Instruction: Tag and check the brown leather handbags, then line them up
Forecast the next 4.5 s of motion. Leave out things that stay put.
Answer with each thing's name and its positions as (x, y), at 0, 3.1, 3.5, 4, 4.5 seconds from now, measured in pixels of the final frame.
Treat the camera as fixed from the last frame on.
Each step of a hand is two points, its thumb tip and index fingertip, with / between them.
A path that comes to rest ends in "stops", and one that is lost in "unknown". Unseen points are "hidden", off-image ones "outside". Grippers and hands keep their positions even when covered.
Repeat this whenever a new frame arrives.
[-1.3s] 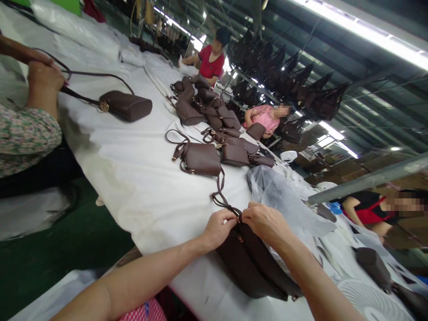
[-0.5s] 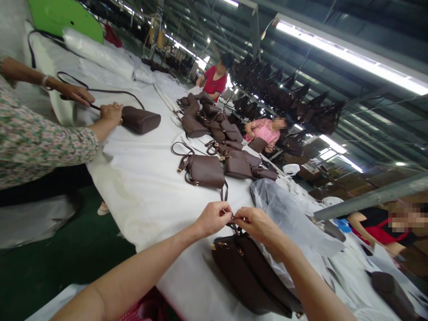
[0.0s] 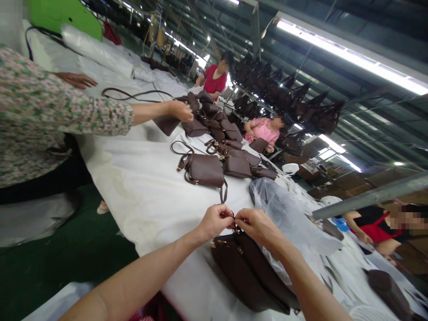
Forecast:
brown leather handbag with strap: (250, 272) (244, 268) (238, 271) (240, 270) (251, 275)
black hang tag: hidden (249, 210) (228, 210) (211, 210) (195, 209)
left hand: (234, 221)/(232, 220) (223, 212)/(222, 205) (218, 200)/(218, 199) (222, 207)/(224, 204) (191, 206)/(194, 204)
right hand: (238, 220)/(237, 227) (255, 207)/(250, 193) (232, 205)/(226, 204) (225, 211)/(225, 215) (246, 239)/(244, 217)

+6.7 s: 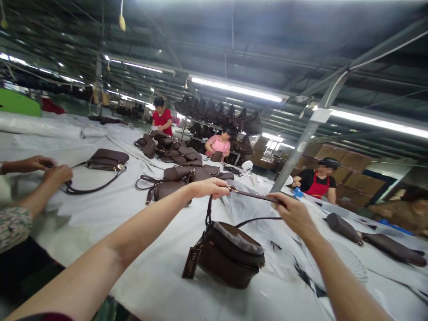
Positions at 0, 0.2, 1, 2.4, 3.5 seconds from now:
brown leather handbag with strap: (229, 256) (226, 251) (225, 250) (224, 246) (221, 242)
black hang tag: (192, 262) (189, 260) (190, 251) (191, 250) (187, 247)
left hand: (232, 196)/(228, 197) (225, 197)/(219, 195) (209, 170)/(210, 177) (237, 184)/(233, 188) (229, 201)/(230, 193)
right hand: (275, 203)/(267, 197) (313, 214)/(306, 210) (272, 250)/(263, 250) (238, 197)/(234, 199) (237, 193)/(236, 197)

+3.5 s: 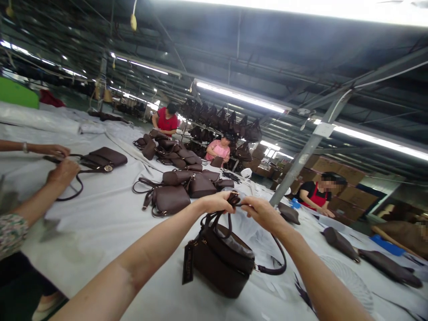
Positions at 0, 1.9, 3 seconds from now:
brown leather handbag with strap: (225, 260) (223, 261) (244, 273)
black hang tag: (188, 264) (189, 265) (202, 267)
left hand: (235, 214)/(237, 206) (231, 216)/(234, 206) (255, 218)/(253, 222)
right hand: (244, 207)/(241, 210) (236, 195)/(237, 199) unknown

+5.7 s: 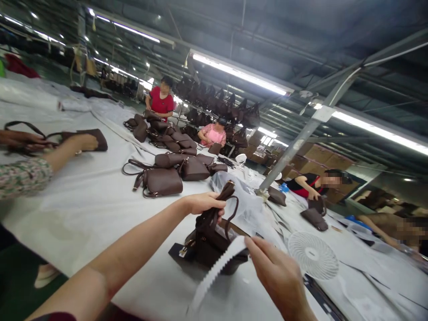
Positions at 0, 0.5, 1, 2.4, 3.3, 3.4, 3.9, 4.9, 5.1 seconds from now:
brown leather handbag with strap: (218, 245) (208, 247) (209, 246) (212, 248) (215, 250) (214, 249) (212, 248) (216, 249) (218, 248)
white serrated tie strip: (215, 269) (211, 238) (237, 242) (237, 240) (240, 245) (242, 242) (227, 228) (236, 220) (237, 213)
left hand: (231, 209)/(222, 208) (229, 211)/(227, 207) (228, 206)/(225, 207) (235, 218)/(240, 215) (236, 224)/(238, 216) (236, 226)/(239, 217) (232, 216)/(232, 215) (238, 216)/(243, 224) (234, 210)/(235, 221)
right hand: (258, 252)/(246, 242) (222, 216)/(227, 210) (229, 221)/(231, 231) (237, 206)/(228, 222) (235, 221)/(237, 232) (236, 222)/(240, 235) (232, 220)/(231, 221) (237, 208)/(235, 211) (244, 206)/(239, 208)

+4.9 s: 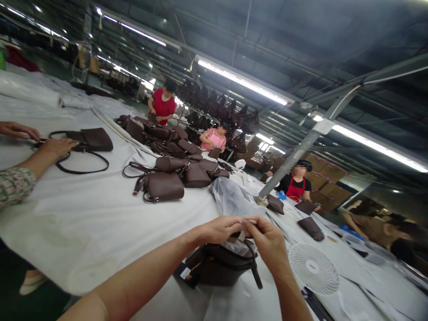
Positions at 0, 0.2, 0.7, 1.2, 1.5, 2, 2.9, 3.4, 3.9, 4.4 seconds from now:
black hang tag: (185, 275) (187, 273) hidden hidden hidden hidden hidden hidden hidden (189, 266)
white serrated tie strip: (243, 232) (243, 224) (247, 226) (245, 230) (243, 231) (241, 232) (237, 233) (236, 235) stops
left hand: (244, 228)/(249, 237) (240, 221)/(241, 233) (241, 225)/(248, 220) (239, 228)/(241, 230) (239, 230)/(242, 233) (237, 230)/(241, 236) (233, 227)/(237, 230) (235, 230)/(238, 236) stops
right hand: (244, 220)/(241, 222) (252, 218)/(246, 220) (242, 224)/(247, 217) (243, 228)/(247, 229) (243, 231)/(246, 228) (240, 228)/(244, 227) (240, 229)/(243, 232) (239, 228)/(241, 229) (238, 229)/(240, 229) (237, 230)/(240, 233)

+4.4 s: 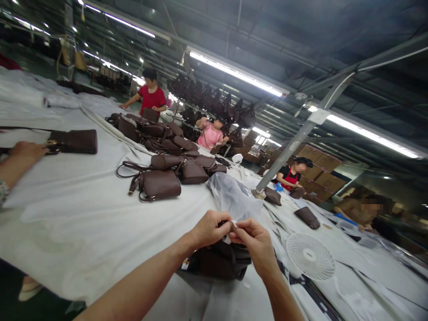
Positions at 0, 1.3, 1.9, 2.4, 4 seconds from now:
brown leather handbag with strap: (221, 259) (223, 256) (226, 254) (226, 254) (233, 252)
black hang tag: (187, 265) (182, 265) (185, 263) (184, 265) (187, 254)
white serrated tie strip: (231, 230) (232, 221) (237, 203) (237, 205) (231, 230)
left hand: (231, 225)/(234, 232) (231, 219)/(222, 226) (242, 216)/(232, 226) (243, 215)/(232, 223) (234, 257)/(230, 263)
right hand: (234, 226)/(237, 228) (248, 208)/(246, 213) (239, 193)/(240, 191) (240, 190)/(243, 179) (242, 250)/(233, 249)

